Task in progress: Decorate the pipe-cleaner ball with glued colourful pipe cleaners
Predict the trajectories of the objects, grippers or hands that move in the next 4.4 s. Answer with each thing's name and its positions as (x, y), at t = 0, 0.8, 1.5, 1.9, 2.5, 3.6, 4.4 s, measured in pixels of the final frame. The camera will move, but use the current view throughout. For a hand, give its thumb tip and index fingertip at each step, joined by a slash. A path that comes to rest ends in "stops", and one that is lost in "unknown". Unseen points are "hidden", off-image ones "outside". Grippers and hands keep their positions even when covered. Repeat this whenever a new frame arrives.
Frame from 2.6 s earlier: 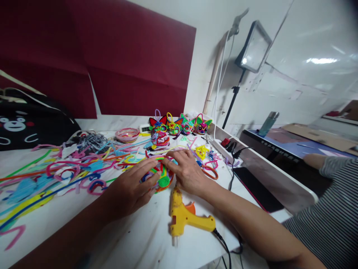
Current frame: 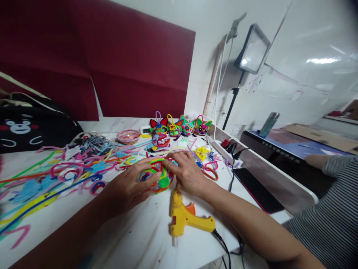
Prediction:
red-handled scissors: (207, 170) (207, 170) (207, 170) (207, 170) hidden (198, 173) (204, 175)
left hand: (147, 186)/(159, 179) (146, 188)/(158, 176) (145, 185)/(155, 172) (145, 185)/(155, 172) (146, 185)/(154, 172) (146, 184)/(156, 170) (145, 185)/(154, 173)
right hand: (172, 170)/(161, 162) (172, 170)/(161, 162) (174, 172)/(161, 162) (177, 174)/(162, 161) (184, 170)/(170, 166) (209, 178)/(202, 174) (210, 184)/(209, 176)

